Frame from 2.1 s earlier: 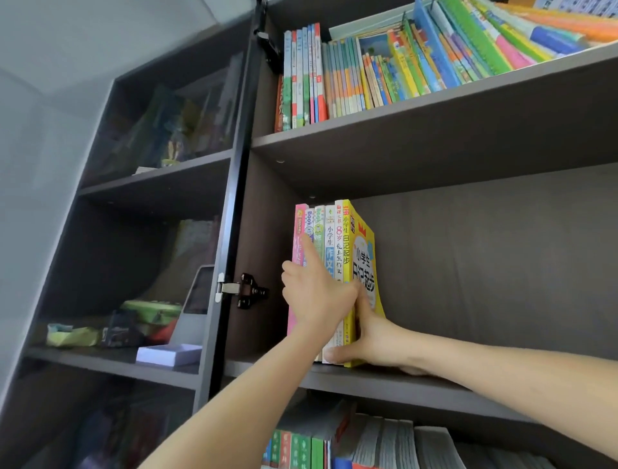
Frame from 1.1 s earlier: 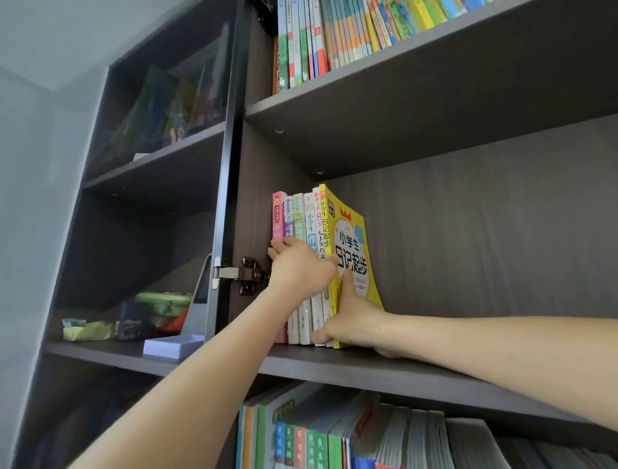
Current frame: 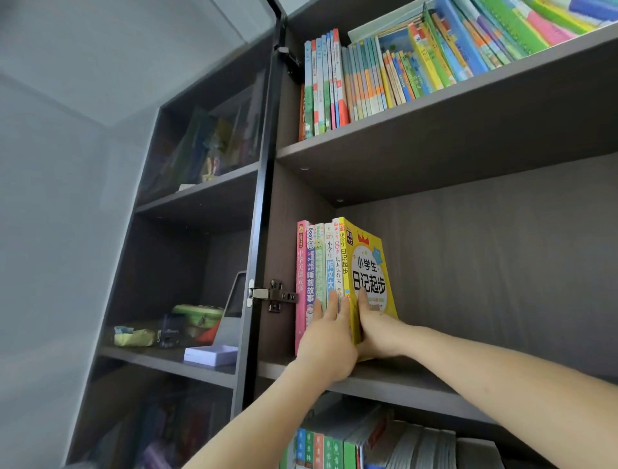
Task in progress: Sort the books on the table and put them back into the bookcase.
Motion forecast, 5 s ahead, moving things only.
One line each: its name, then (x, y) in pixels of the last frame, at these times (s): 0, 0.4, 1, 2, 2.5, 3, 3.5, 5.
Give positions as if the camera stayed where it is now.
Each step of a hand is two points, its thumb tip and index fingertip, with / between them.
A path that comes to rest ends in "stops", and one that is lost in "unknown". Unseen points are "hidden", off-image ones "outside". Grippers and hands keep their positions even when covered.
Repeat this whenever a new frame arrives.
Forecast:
left hand: (343, 332)/(340, 290) (316, 296)/(317, 269) (261, 317)/(281, 286) (327, 321)/(332, 306) (331, 330)/(330, 304) (267, 371)/(294, 354) unknown
right hand: (337, 354)/(359, 284) (356, 276)/(359, 277) (352, 302)/(333, 287) (361, 307)/(327, 278) (355, 322)/(327, 291) (293, 383)/(306, 409) unknown

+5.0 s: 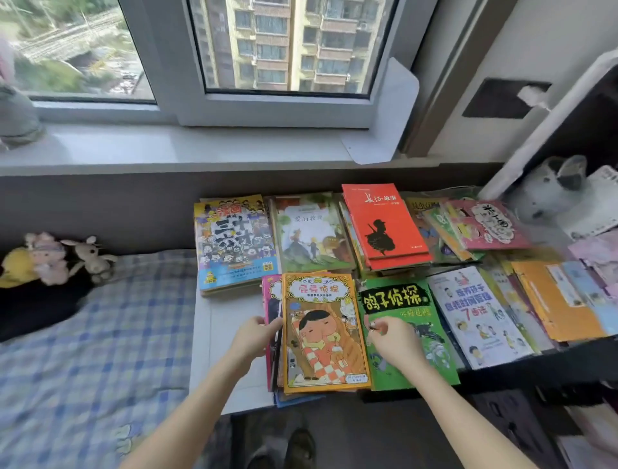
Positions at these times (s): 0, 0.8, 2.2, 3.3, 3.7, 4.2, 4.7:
stack of books with yellow and blue comic cover: (235, 243) (234, 237) (206, 201) (215, 202) (214, 205) (213, 208) (221, 215)
left hand: (282, 316)/(278, 329) (218, 246)/(204, 266) (196, 236)/(183, 215) (175, 173)/(171, 161) (186, 178)/(187, 176) (200, 224)/(193, 188) (208, 237)/(205, 214)
right hand: (372, 327)/(372, 321) (287, 259)/(293, 244) (232, 195)/(248, 184) (254, 170)/(247, 168) (264, 169)/(248, 179) (247, 207)/(249, 185) (244, 237)/(246, 220)

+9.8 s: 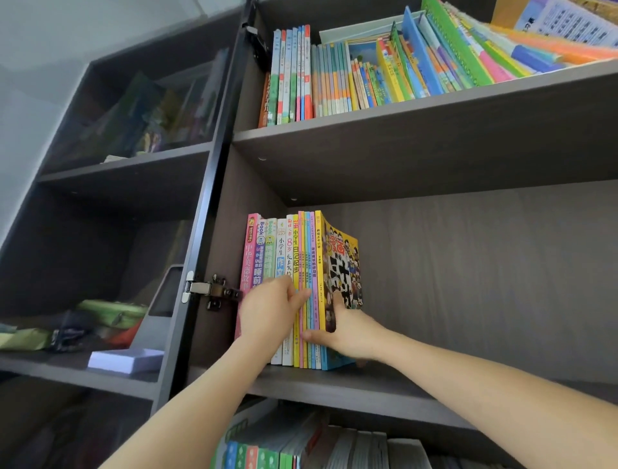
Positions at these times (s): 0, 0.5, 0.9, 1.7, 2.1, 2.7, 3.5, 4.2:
stack of books with yellow and blue comic cover: (327, 290) (338, 284) stops
left hand: (309, 283)/(292, 299) (293, 286)/(283, 297) (112, 433)/(104, 466) unknown
right hand: (297, 332)/(324, 288) (311, 279)/(325, 260) outside unknown

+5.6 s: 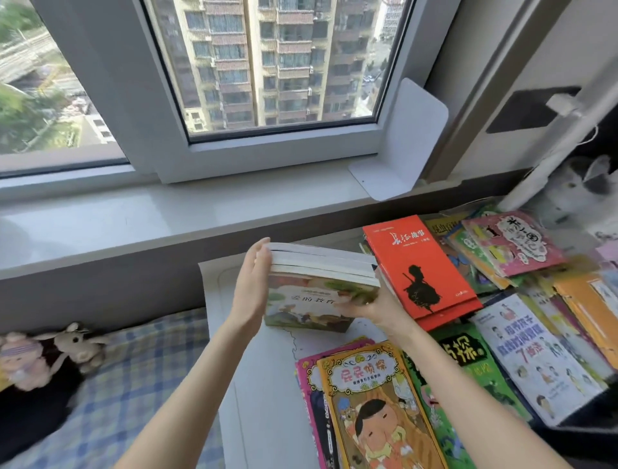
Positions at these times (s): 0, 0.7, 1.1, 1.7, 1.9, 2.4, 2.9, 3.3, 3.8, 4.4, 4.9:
stack of books with green and white illustrated cover: (317, 287) (344, 301) hidden hidden hidden hidden hidden hidden hidden hidden hidden
left hand: (268, 244)/(277, 238) (318, 268)/(307, 242) unknown
right hand: (332, 311)/(342, 273) (360, 314)/(377, 274) outside unknown

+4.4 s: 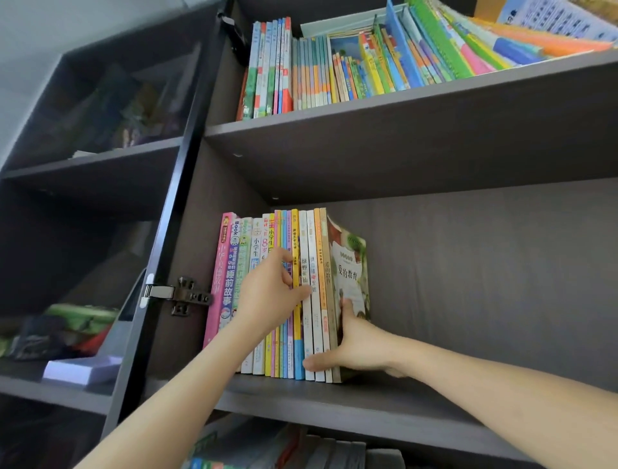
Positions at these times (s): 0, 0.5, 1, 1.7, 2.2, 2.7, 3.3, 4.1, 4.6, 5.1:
stack of books with green and white illustrated cover: (330, 293) (331, 292) (380, 307) hidden hidden hidden hidden hidden hidden hidden
left hand: (309, 281)/(295, 253) (305, 299)/(292, 248) (194, 387)/(207, 374) unknown
right hand: (301, 365)/(342, 289) (308, 371)/(335, 295) (280, 459)/outside unknown

